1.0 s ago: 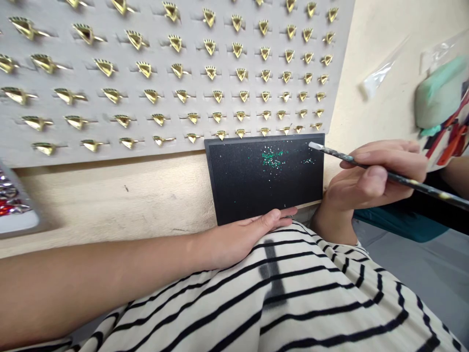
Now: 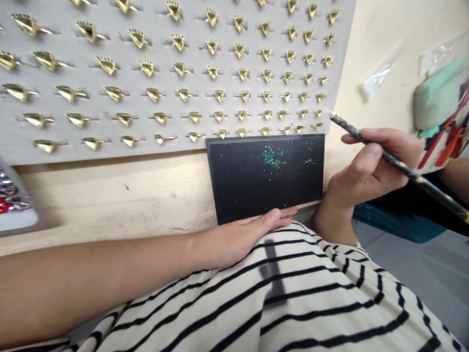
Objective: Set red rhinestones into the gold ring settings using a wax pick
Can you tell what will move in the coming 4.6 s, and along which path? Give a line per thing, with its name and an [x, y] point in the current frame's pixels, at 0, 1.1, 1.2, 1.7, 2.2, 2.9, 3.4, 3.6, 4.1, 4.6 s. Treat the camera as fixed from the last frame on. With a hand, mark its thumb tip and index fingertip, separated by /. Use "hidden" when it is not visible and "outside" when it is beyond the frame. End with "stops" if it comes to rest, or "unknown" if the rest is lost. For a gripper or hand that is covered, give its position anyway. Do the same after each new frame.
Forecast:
black patterned wax pick pencil: [394, 161] [381, 177] [381, 177] [382, 177] [392, 160] [393, 160] [394, 161] [379, 174] [375, 171] [370, 178]
right hand: [377, 146]/[364, 138] [367, 170]/[347, 162] [365, 169]/[346, 161] [371, 167]/[351, 160] [378, 143]/[364, 133] unknown

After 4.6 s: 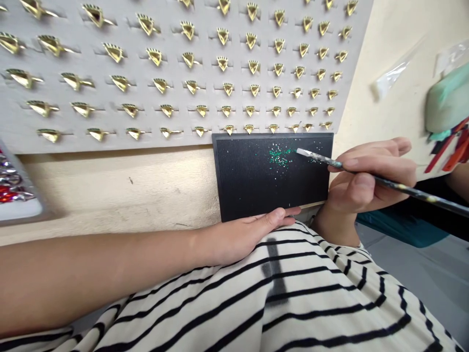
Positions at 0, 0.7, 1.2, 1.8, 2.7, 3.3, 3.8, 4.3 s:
black patterned wax pick pencil: [380, 180] [407, 175] [409, 166] [410, 165] [409, 166] [410, 166] [398, 145] [372, 132]
right hand: [366, 170]/[351, 163] [397, 163]/[380, 152] [387, 146]/[376, 132] [390, 145]/[381, 133] [387, 144]/[376, 134] [388, 144]/[379, 132] [391, 134]/[388, 108] [366, 121]/[348, 105]

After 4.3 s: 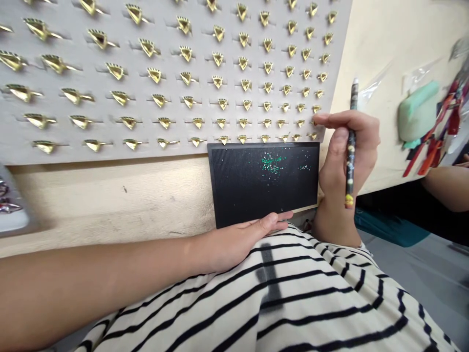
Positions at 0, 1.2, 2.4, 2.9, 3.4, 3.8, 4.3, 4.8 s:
black patterned wax pick pencil: [352, 143] [336, 162] hidden [372, 177] [368, 174] [367, 177] stops
right hand: [346, 133]/[330, 118] [325, 160]/[325, 134] unknown

